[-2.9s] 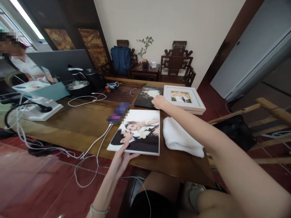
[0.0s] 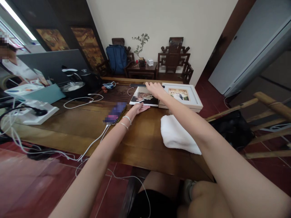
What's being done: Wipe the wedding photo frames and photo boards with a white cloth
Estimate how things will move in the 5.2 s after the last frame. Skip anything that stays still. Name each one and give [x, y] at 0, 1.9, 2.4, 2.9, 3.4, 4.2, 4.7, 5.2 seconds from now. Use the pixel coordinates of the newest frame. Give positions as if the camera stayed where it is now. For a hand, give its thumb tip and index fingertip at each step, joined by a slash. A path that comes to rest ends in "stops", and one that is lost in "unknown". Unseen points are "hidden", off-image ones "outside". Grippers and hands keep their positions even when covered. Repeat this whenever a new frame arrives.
white cloth: [179, 134] [194, 127] [214, 118] [180, 132] [179, 131] [180, 124] [179, 122] [182, 129]
dark photo board with bride in gown: [146, 85] hidden hidden hidden [159, 132] [162, 129] stops
right hand: [152, 87]/[148, 85] [185, 138]/[180, 135] [209, 120]/[215, 117] [187, 145]/[176, 147] [190, 147]/[172, 143] [187, 136]/[171, 132] [188, 135]/[174, 129] [191, 142]/[175, 139]

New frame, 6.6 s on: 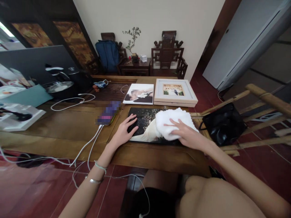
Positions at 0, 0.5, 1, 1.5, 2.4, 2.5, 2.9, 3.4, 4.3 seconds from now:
white cloth: [174, 124] [178, 127] [173, 117] [178, 137] [172, 142] [170, 142] [164, 109] [164, 141] [161, 141]
right hand: [185, 137]/[168, 137] [187, 141]/[170, 141] [181, 130]/[164, 127] [194, 154]/[171, 152] [188, 157]/[163, 154] [187, 156]/[162, 155] [166, 115]/[154, 113] [173, 154]/[155, 154] [168, 157]/[149, 159]

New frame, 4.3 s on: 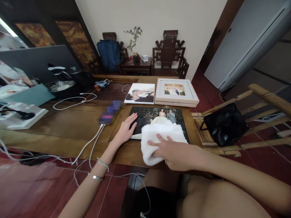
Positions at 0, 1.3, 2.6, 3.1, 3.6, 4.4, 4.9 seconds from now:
white cloth: [162, 141] [155, 114] [162, 111] [182, 144] [175, 111] [176, 130] [174, 112]
right hand: [169, 156]/[150, 158] [152, 126]/[142, 121] [165, 117]/[153, 116] [200, 161]/[179, 162] [180, 116]/[166, 114] [187, 144]/[169, 143] [176, 123]/[163, 119]

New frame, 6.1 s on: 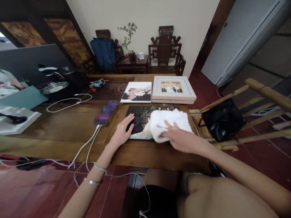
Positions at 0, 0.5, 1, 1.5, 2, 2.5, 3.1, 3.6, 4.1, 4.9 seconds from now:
white cloth: [169, 124] [163, 116] [166, 123] [160, 118] [163, 124] [159, 119] [159, 125] [156, 107] [156, 140] [155, 127]
right hand: [176, 139]/[158, 138] [169, 125]/[155, 126] [171, 138]/[154, 136] [167, 127]/[152, 129] [168, 138]/[153, 138] [165, 128]/[151, 130] [162, 139]/[148, 138] [156, 116]/[145, 113] [160, 152]/[145, 154] [156, 144]/[143, 141]

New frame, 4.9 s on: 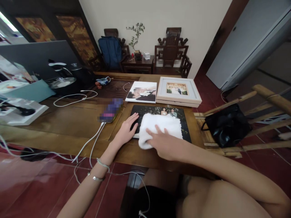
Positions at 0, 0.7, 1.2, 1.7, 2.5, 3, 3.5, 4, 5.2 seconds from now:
white cloth: [159, 128] [149, 114] [164, 120] [147, 107] [178, 131] [177, 108] [181, 141] [175, 107] [169, 112]
left hand: [138, 124]/[141, 117] [127, 117]/[131, 108] [139, 124]/[141, 117] stops
right hand: [160, 145]/[146, 142] [145, 128]/[138, 124] [166, 132]/[152, 132] [146, 115]/[137, 114] [192, 147]/[174, 146] [181, 115]/[168, 113] [192, 157]/[174, 154] [177, 114]/[164, 113] [170, 125]/[156, 120]

